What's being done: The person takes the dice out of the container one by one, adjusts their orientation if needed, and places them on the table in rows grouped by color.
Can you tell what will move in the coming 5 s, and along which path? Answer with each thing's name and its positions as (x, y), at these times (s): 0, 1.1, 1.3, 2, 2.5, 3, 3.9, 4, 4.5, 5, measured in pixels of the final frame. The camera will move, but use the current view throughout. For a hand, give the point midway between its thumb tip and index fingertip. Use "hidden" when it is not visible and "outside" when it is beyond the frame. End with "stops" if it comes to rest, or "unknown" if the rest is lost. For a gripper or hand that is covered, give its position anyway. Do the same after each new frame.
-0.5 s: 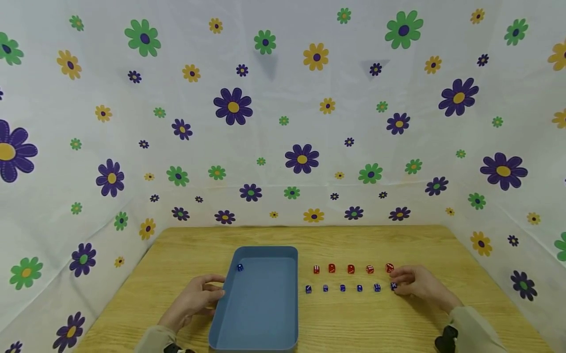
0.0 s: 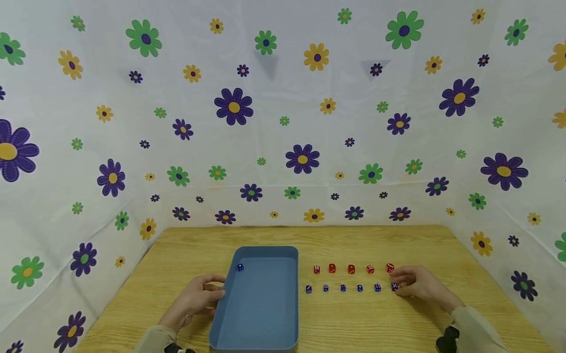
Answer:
right hand: (377, 277) (337, 254) (324, 253) (285, 249) (256, 247) (241, 252) (231, 264) (231, 265) (232, 264) (235, 260)

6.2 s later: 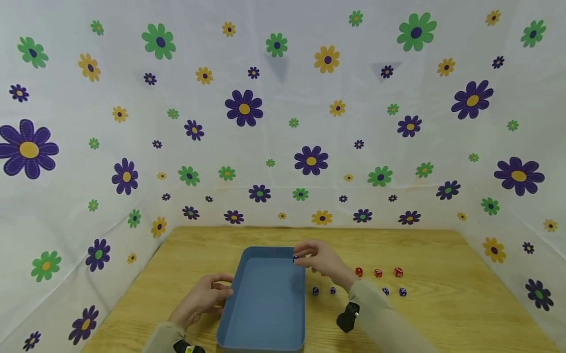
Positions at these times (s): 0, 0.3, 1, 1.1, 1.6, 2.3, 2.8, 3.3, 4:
small blue die: (295, 259) (316, 262) (353, 264) (358, 264) (378, 268) (390, 273) (405, 281) (416, 289) (420, 291)
right hand: (285, 251) (305, 255) (339, 256) (343, 256) (361, 259) (373, 266) (386, 272) (397, 280) (400, 281)

